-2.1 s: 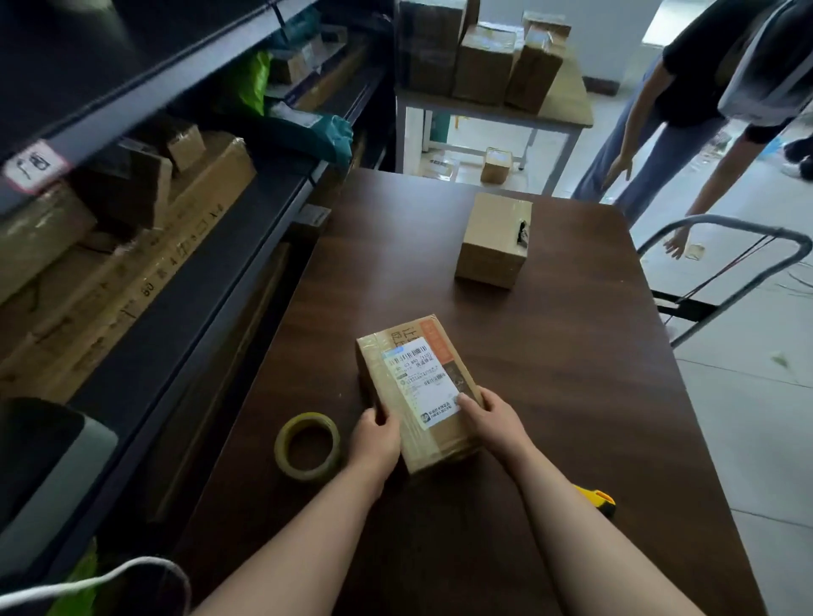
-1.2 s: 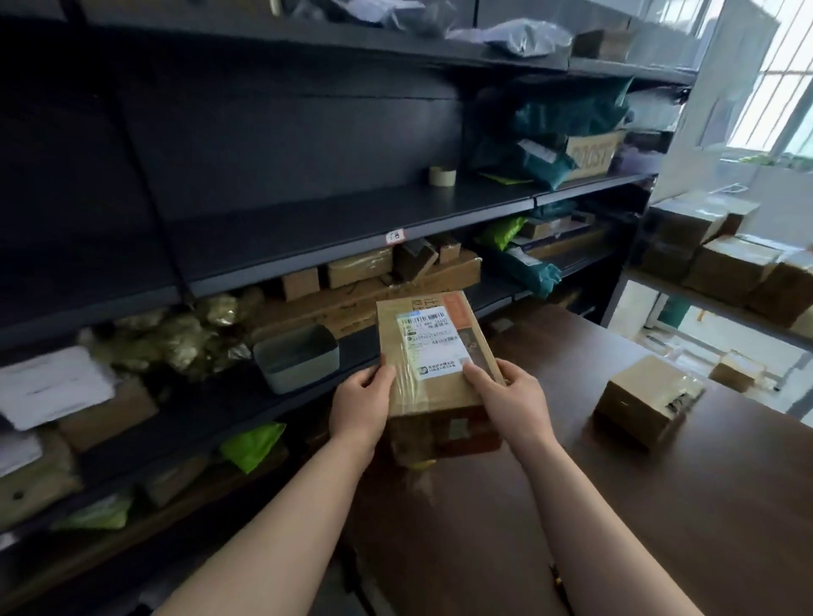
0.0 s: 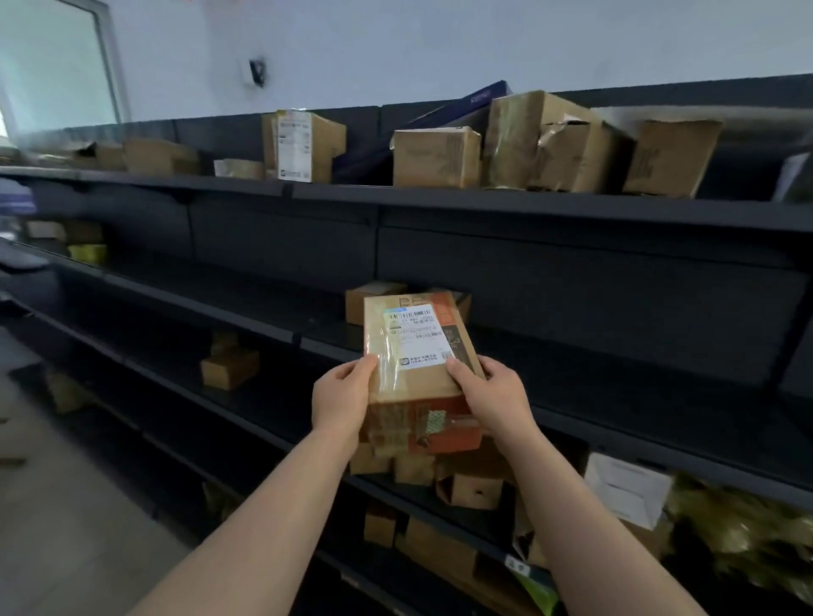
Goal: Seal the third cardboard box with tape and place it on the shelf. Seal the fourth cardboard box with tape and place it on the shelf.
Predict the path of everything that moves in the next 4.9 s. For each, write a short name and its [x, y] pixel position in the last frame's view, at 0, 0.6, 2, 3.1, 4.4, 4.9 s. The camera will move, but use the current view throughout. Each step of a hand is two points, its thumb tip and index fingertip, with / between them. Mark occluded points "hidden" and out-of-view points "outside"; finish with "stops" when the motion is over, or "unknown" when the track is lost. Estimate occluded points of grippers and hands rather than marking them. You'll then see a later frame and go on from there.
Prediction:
cardboard box with white label and orange print: [419, 368] [313, 304] [302, 275] hidden hidden hidden
left hand: [372, 354]/[378, 362] [277, 298]/[279, 300] [280, 247]/[281, 248] [747, 453]/[773, 462] unknown
right hand: [448, 356]/[453, 359] [332, 296]/[334, 295] [312, 256]/[322, 261] outside unknown

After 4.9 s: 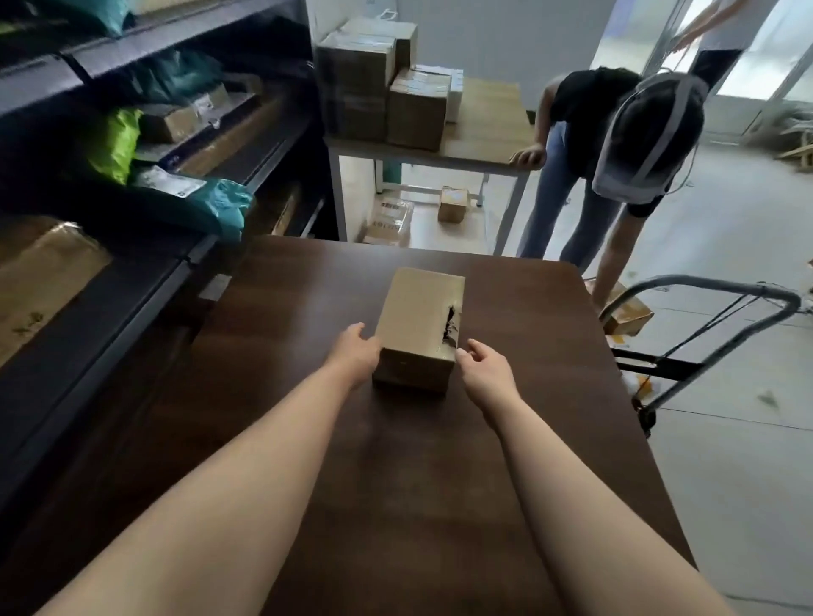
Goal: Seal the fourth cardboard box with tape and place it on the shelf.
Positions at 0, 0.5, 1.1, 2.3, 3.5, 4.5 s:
plain cardboard box with torn edge: [419, 328] [398, 369] outside outside outside outside
left hand: [379, 337]/[359, 323] [358, 365]/[352, 368] outside outside outside outside
right hand: [458, 350]/[469, 341] [436, 381]/[438, 371] outside outside outside outside

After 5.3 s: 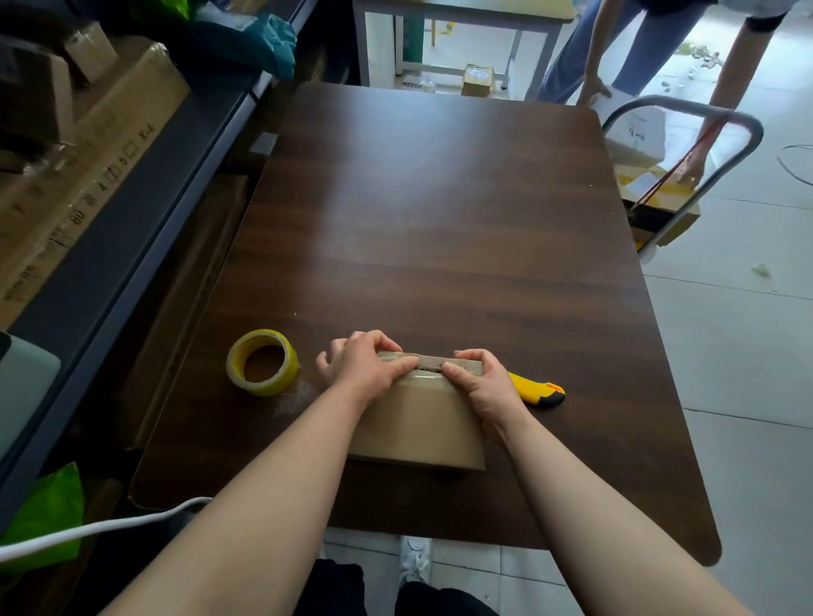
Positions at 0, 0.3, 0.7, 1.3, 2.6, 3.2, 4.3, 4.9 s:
roll of yellowish clear tape: [263, 362] [263, 362] [263, 362] [263, 362] [260, 361] [331, 299] [439, 335] [448, 320]
left hand: [419, 350]/[396, 354] [407, 350]/[397, 353] [400, 354]/[398, 352] [425, 355]/[395, 356] [274, 376]/[273, 368] [323, 309]/[321, 293] [411, 296]/[409, 298] [403, 277]/[399, 286]
right hand: [440, 365]/[453, 357] [453, 362]/[453, 356] [453, 365]/[452, 357] [443, 367]/[453, 357] [390, 311]/[384, 304] [341, 307]/[330, 298] [436, 324]/[420, 315] [444, 305]/[461, 324]

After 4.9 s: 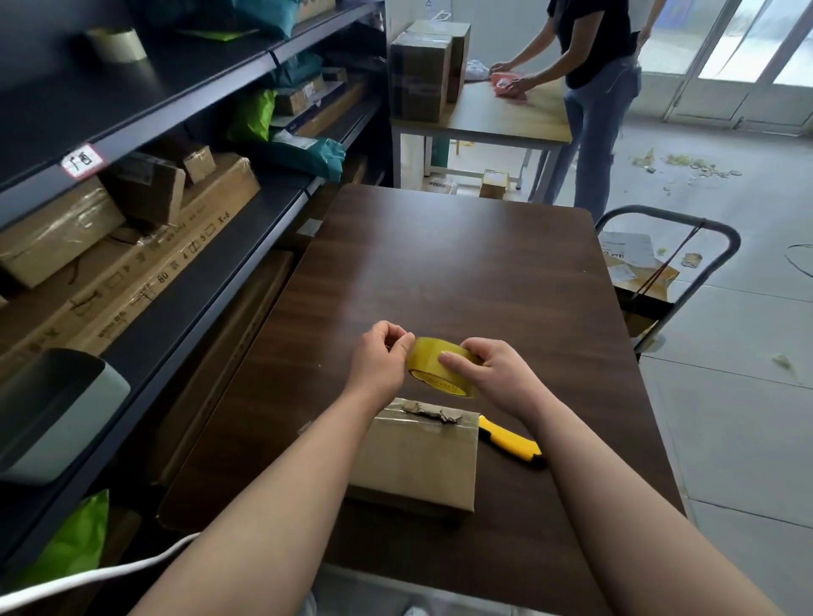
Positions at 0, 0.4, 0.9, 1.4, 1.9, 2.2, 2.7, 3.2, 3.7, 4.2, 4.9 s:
plain cardboard box with torn edge: [410, 455] [410, 455] [410, 455] [410, 455] [410, 455] [410, 455] [410, 455] [407, 450] [406, 450] [406, 447] [394, 413]
roll of yellowish clear tape: [442, 366] [483, 394] [536, 438] [538, 443] [534, 442] [534, 442] [530, 446] [531, 447] [529, 453] [529, 455] [484, 474]
left hand: [410, 332]/[407, 339] [414, 354]/[408, 363] [389, 377]/[383, 384] [395, 388]/[390, 396] [393, 389]/[388, 398] [395, 391]/[388, 397] [381, 393]/[384, 395] [432, 434]/[435, 397] [435, 434]/[449, 407] [431, 433]/[436, 395] [403, 403]/[405, 368]
right hand: [440, 355]/[454, 372] [461, 371]/[490, 391] [506, 404]/[528, 424] [505, 417]/[524, 429] [500, 416]/[520, 427] [500, 414]/[520, 419] [498, 417]/[519, 424] [499, 420]/[520, 426] [496, 424]/[517, 432] [497, 424]/[518, 431] [474, 442]/[490, 472]

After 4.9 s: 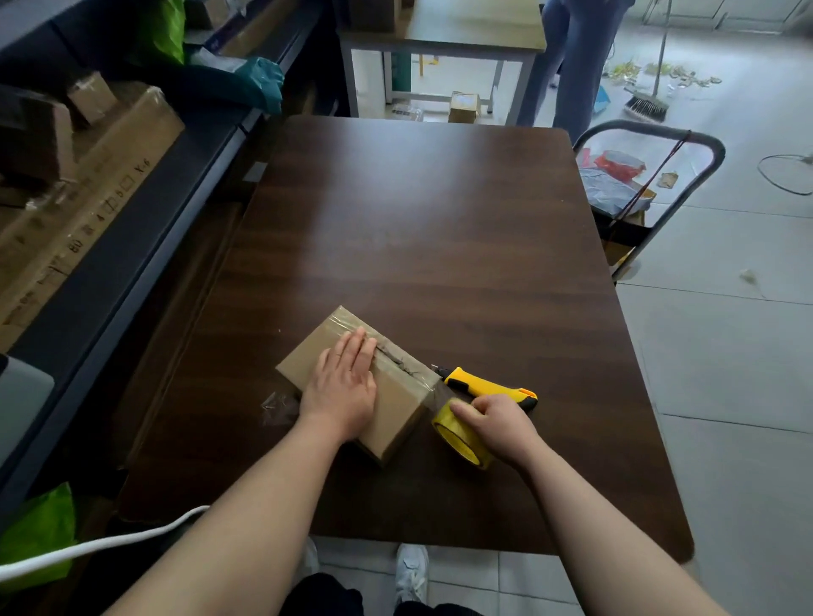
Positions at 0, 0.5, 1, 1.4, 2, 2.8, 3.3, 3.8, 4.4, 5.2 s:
plain cardboard box with torn edge: [360, 382] [359, 367] [358, 367] [356, 365] [361, 331] [361, 331] [361, 331] [376, 308] [337, 329] [341, 339]
roll of yellowish clear tape: [462, 434] [445, 442] [436, 445] [432, 444] [426, 444] [416, 433] [399, 426] [382, 441] [370, 428] [325, 387]
yellow and black utility knife: [489, 389] [489, 389] [489, 389] [489, 389] [475, 387] [448, 385] [482, 390] [497, 408] stops
left hand: [371, 366]/[371, 327] [394, 363]/[374, 320] [402, 387]/[403, 350] [408, 406]/[391, 414] [415, 408]/[399, 402] [409, 392]/[405, 393] [399, 377]/[393, 383] [386, 389]/[380, 388] [384, 371]/[374, 376] [325, 328]/[321, 344]
right hand: [451, 400]/[469, 428] [441, 417]/[458, 448] [436, 429]/[441, 451] [433, 426]/[432, 448] [474, 397]/[476, 365] [444, 384]/[454, 399] [477, 392]/[485, 397] [404, 363]/[407, 329] [408, 348]/[387, 324] [399, 380]/[403, 320]

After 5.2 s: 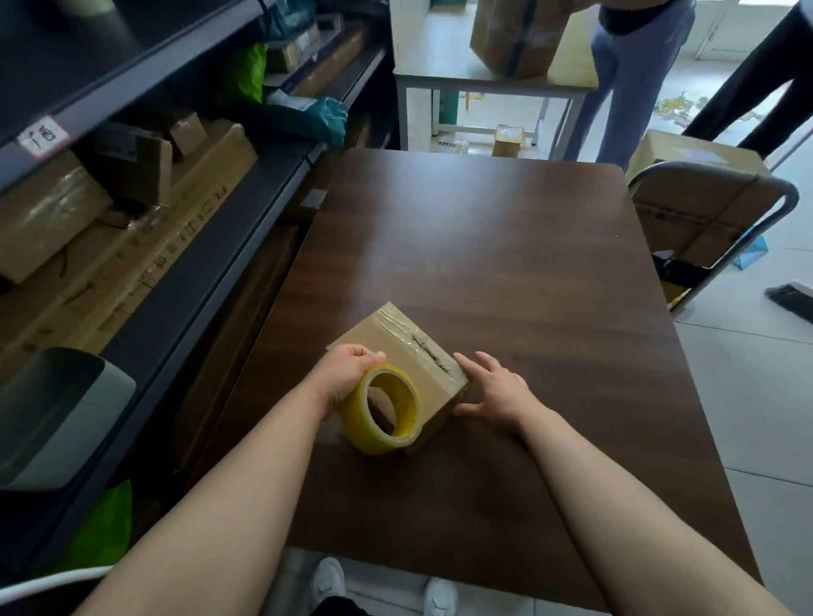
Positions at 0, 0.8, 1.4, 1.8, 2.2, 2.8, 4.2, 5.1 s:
plain cardboard box with torn edge: [400, 365] [396, 362] [399, 374] [399, 374] [399, 374] [399, 374] [413, 386] [412, 386]
roll of yellowish clear tape: [382, 410] [380, 399] [381, 350] [435, 346] [458, 353] [455, 361] [496, 429] [480, 439]
left hand: [385, 353]/[381, 368] [376, 352]/[374, 364] [371, 311]/[368, 319] [361, 283]/[354, 287] [376, 292]/[371, 298] [380, 302]/[372, 309] [373, 335]/[383, 308] [382, 328]/[391, 300]
right hand: [451, 408]/[456, 348] [445, 374]/[485, 375] [369, 363]/[381, 371] [421, 310]/[440, 340] [436, 318]/[463, 346] [429, 321]/[455, 348] [479, 382]/[502, 413] [479, 396]/[491, 439]

